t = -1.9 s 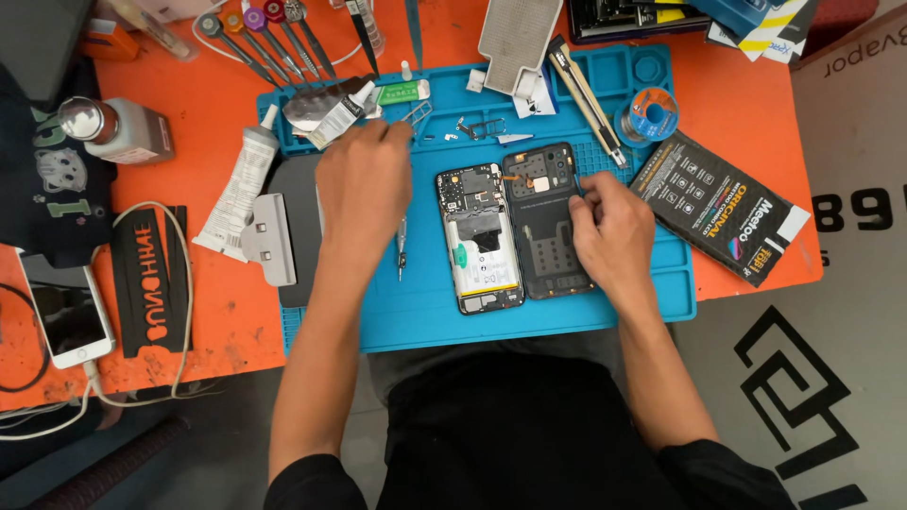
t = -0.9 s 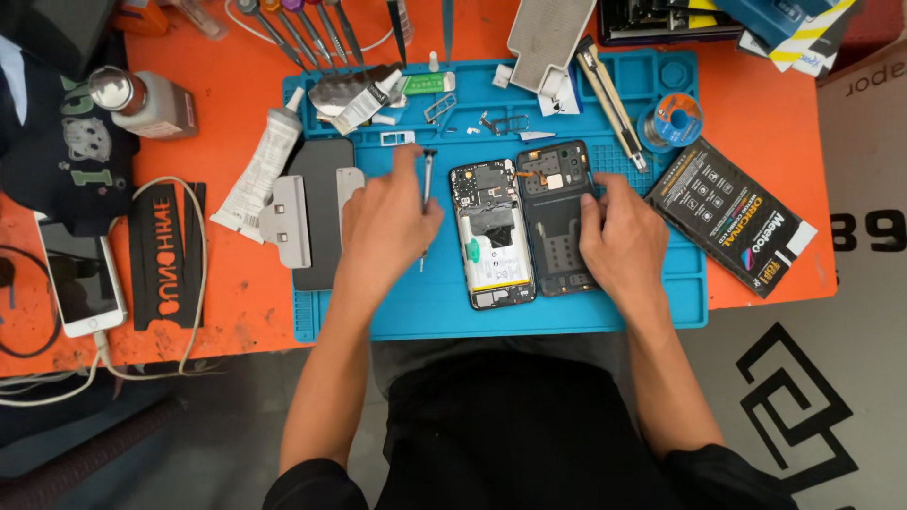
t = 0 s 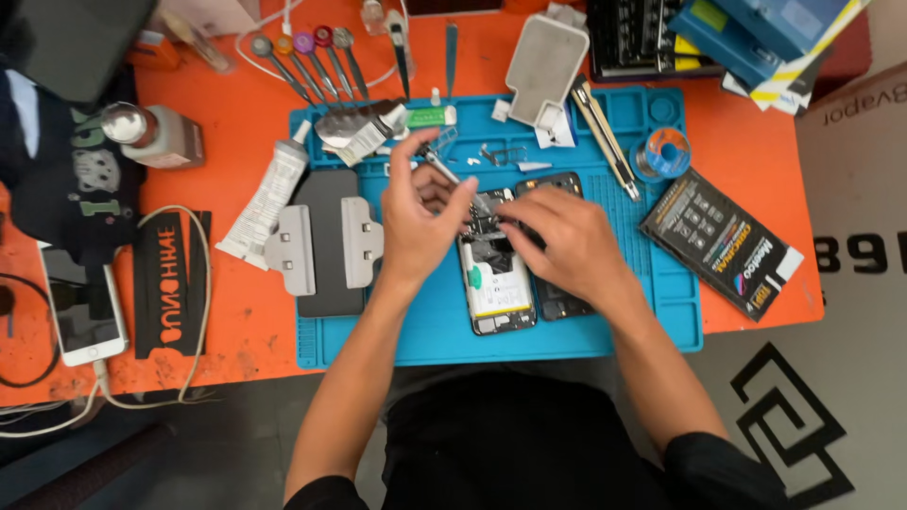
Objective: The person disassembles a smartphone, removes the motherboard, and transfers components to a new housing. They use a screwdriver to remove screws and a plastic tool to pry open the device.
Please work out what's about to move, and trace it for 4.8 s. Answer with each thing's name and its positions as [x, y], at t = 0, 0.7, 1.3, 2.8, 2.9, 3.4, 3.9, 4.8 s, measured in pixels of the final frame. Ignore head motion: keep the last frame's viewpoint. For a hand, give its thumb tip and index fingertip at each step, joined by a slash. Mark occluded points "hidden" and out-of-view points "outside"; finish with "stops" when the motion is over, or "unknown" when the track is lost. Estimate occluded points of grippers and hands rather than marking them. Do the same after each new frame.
left hand: [471, 184]/[433, 129] [471, 190]/[440, 158] [470, 188]/[440, 162] stops

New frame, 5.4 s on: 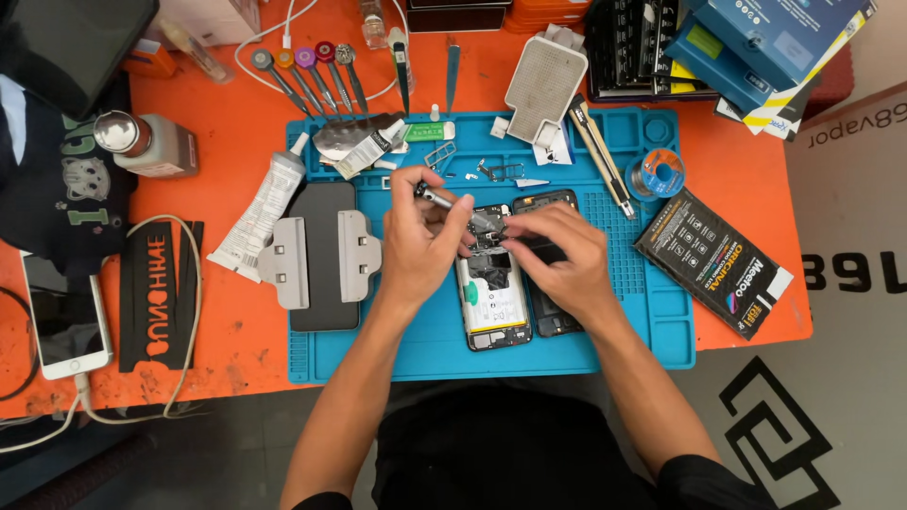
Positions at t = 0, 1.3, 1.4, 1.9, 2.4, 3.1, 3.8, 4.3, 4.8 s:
silver precision screwdriver: [456, 208] [457, 210] [458, 210] [453, 209] [458, 212] [454, 212] [414, 211] [416, 220] [442, 235]
small metal bracket: hidden hidden hidden hidden hidden [509, 233] [518, 225] [529, 234] [522, 235]
left hand: [466, 204]/[441, 184] [466, 202]/[442, 191] [465, 202]/[441, 191] [457, 199]/[434, 191] [465, 203]/[441, 198] [460, 200]/[436, 193] [407, 188]/[386, 177] [410, 199]/[399, 178] [442, 205]/[438, 174]
right hand: [502, 234]/[502, 220] [503, 232]/[503, 236] [503, 233]/[501, 237] [503, 234]/[497, 231] [502, 231]/[501, 231] [517, 222]/[511, 226] [527, 214]/[522, 216] [530, 219]/[525, 225] [531, 220]/[528, 227]

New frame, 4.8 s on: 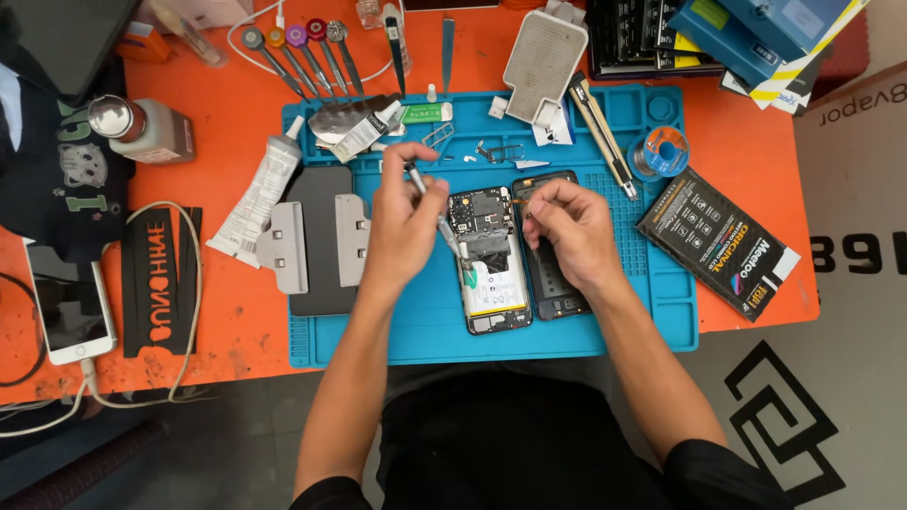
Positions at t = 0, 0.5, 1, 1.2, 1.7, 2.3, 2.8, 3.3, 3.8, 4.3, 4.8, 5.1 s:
silver precision screwdriver: [439, 218] [464, 275] [464, 275] [462, 275] [463, 272] [461, 272] [456, 272] [448, 279] [450, 239] [453, 227] [465, 260] [458, 275]
small metal bracket: [522, 217] [515, 219] [511, 216] [511, 216] [507, 213] [505, 214] [500, 218] [499, 226] hidden hidden hidden [503, 222]
left hand: [439, 188]/[435, 155] [505, 225]/[511, 217] [502, 221]/[507, 215] [506, 227]/[507, 214] [504, 222]/[501, 218] [499, 220]/[502, 220] [498, 216]/[501, 217] [494, 235]/[498, 238] [457, 179]/[460, 175] [450, 172]/[453, 171] [486, 200]/[489, 195] [499, 223]/[506, 223]
right hand: [531, 202]/[528, 209] [523, 204]/[521, 213] [517, 207]/[512, 209] [519, 204]/[513, 206] [521, 202]/[509, 208] [515, 206]/[505, 212] [507, 217]/[500, 212] [503, 236]/[498, 229] [504, 246]/[504, 244] [485, 261]/[480, 264] [511, 217]/[504, 197] [508, 220]/[505, 212]

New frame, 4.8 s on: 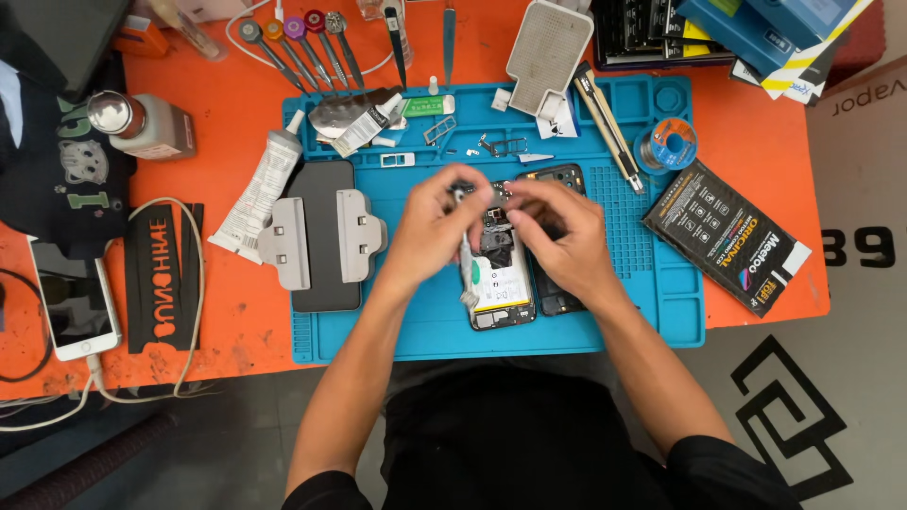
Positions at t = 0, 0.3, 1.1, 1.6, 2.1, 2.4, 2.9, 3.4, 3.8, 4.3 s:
left hand: [488, 194]/[491, 189] [501, 217]/[508, 217] [503, 213]/[515, 206] [496, 208]/[505, 195] [495, 205]/[503, 195] [488, 203]/[495, 193] [490, 206]/[497, 196] stops
right hand: [514, 211]/[506, 191] [511, 214]/[508, 206] [523, 201]/[529, 186] [512, 208]/[513, 203] [519, 207]/[519, 208] [533, 211]/[528, 206] [522, 206]/[525, 218] [521, 210]/[520, 216] [527, 222]/[517, 217] [530, 222]/[520, 215]

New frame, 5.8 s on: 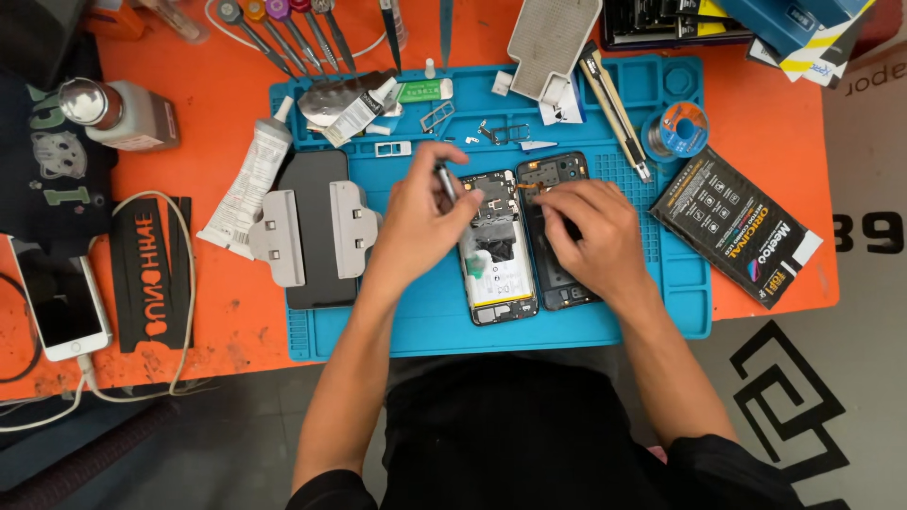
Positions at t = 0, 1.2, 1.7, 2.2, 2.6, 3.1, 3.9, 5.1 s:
silver precision screwdriver: [456, 203] [489, 197] [481, 189] [479, 187] [479, 184] [464, 179] stops
left hand: [475, 199]/[465, 161] [501, 205]/[480, 153] [490, 193]/[464, 148] [488, 191]/[456, 147] [484, 190]/[453, 148] [474, 182]/[442, 142] stops
right hand: [546, 202]/[536, 202] [539, 209]/[531, 211] [552, 201]/[544, 207] [555, 201]/[547, 211] [551, 202]/[545, 213] [563, 195]/[555, 201] [561, 196]/[553, 204] [554, 203]/[544, 205]

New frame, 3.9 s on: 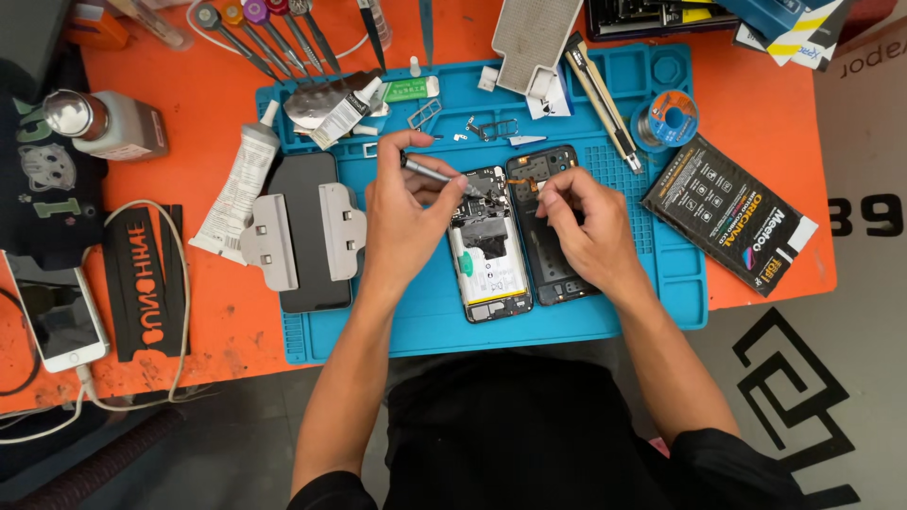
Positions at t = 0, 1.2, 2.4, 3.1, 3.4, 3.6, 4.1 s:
right hand: [550, 190]/[543, 199] [542, 198]/[533, 201] [533, 201]/[528, 203] [527, 208]/[521, 208] [542, 200]/[534, 200] [545, 197]/[538, 201] [534, 203]/[528, 209]

